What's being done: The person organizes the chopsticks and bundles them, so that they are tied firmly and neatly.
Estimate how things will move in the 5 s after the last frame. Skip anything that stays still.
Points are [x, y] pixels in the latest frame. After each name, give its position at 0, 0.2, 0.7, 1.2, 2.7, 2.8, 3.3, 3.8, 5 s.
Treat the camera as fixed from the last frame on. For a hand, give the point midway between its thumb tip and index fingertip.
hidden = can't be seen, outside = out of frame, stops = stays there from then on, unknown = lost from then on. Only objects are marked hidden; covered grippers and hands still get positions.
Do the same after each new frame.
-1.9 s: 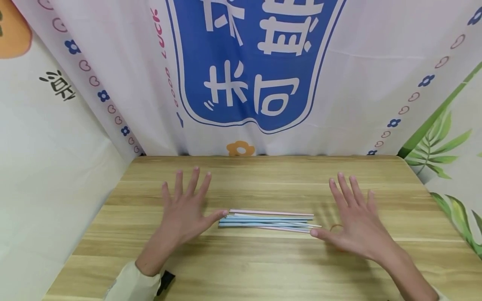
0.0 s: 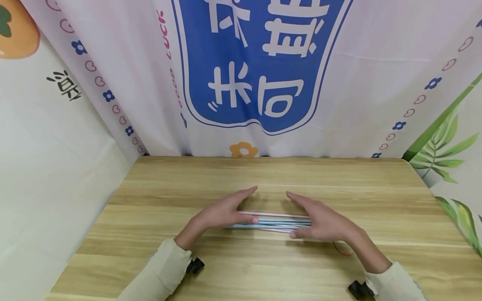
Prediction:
left hand: [251, 203] [250, 206] [244, 216] [243, 222] [245, 230] stops
right hand: [282, 212] [283, 217] [288, 221] [290, 223] [290, 232] stops

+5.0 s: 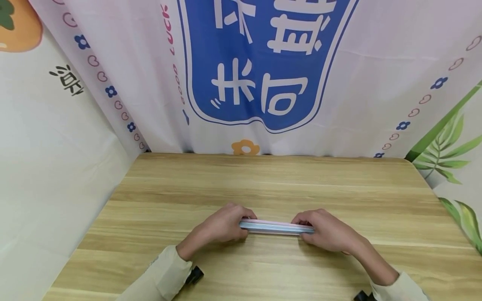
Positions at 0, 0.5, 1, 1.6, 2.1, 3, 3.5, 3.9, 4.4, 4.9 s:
bunch of pink and blue chopsticks: [276, 227] [276, 221] [274, 216] [274, 213] [273, 211] [274, 214] [275, 215] [275, 218] [277, 218] [279, 218]
left hand: [246, 228] [247, 223] [244, 217] [243, 213] [243, 208] [248, 213] [250, 217] [249, 221] [254, 222] [255, 221]
right hand: [288, 232] [287, 227] [286, 223] [285, 220] [284, 218] [282, 219] [283, 220] [282, 222] [282, 224] [288, 225]

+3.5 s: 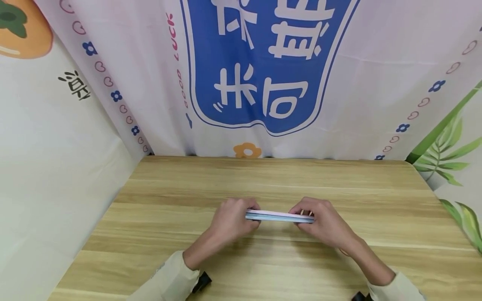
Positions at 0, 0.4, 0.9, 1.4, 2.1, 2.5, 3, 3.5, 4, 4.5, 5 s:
right hand: [285, 221] [284, 223] [284, 225] [290, 226] [302, 204] [300, 201] [297, 204] [299, 203] [301, 200] [299, 202] [315, 206]

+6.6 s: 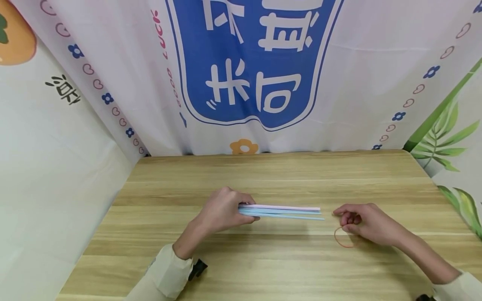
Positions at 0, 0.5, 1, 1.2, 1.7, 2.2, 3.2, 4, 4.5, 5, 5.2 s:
bunch of pink and blue chopsticks: [275, 212] [276, 212] [277, 214] [279, 213] [279, 204] [277, 196] [275, 184] [273, 182] [274, 182] stops
red rubber band: [345, 236] [344, 234] [329, 210] [326, 208] [321, 202] [313, 196] [307, 195] [305, 191] [306, 189] [313, 193] [315, 195]
left hand: [250, 215] [250, 216] [252, 217] [254, 216] [255, 210] [254, 205] [250, 193] [250, 192] [251, 189] [254, 194] [253, 194]
right hand: [329, 222] [327, 217] [320, 200] [314, 194] [309, 195] [311, 197] [298, 207] [301, 191] [299, 192] [306, 188] [308, 187]

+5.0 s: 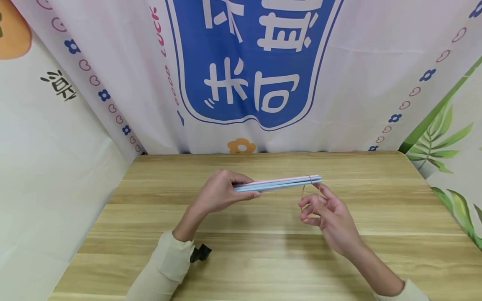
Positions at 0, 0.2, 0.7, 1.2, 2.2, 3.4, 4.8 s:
bunch of pink and blue chopsticks: [273, 184] [274, 185] [275, 194] [279, 198] [281, 195] [269, 181] [272, 186]
red rubber band: [310, 193] [311, 195] [316, 201] [312, 204] [314, 201] [301, 193] [310, 199]
left hand: [251, 193] [250, 194] [250, 201] [252, 206] [254, 201] [246, 192] [246, 194]
right hand: [303, 188] [305, 187] [307, 189] [295, 200] [297, 202] [289, 218] [305, 190]

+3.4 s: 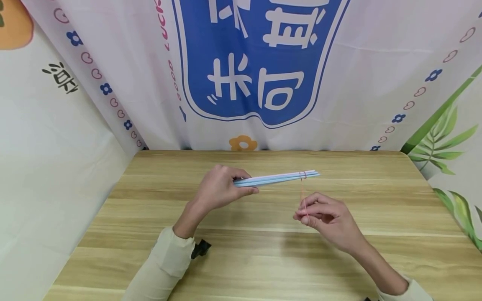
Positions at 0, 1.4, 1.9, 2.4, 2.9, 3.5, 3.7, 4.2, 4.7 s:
bunch of pink and blue chopsticks: [272, 179] [274, 184] [273, 195] [276, 195] [278, 193] [277, 193] [277, 190] [277, 191] [279, 196]
red rubber band: [304, 191] [313, 198] [313, 205] [310, 201] [311, 198] [308, 194] [308, 191] [306, 192] [298, 197]
left hand: [248, 189] [249, 192] [246, 200] [248, 199] [250, 199] [249, 199] [249, 198] [249, 197] [251, 202]
right hand: [291, 216] [308, 188] [306, 193] [298, 198] [299, 197] [307, 195] [305, 193] [299, 194] [286, 199]

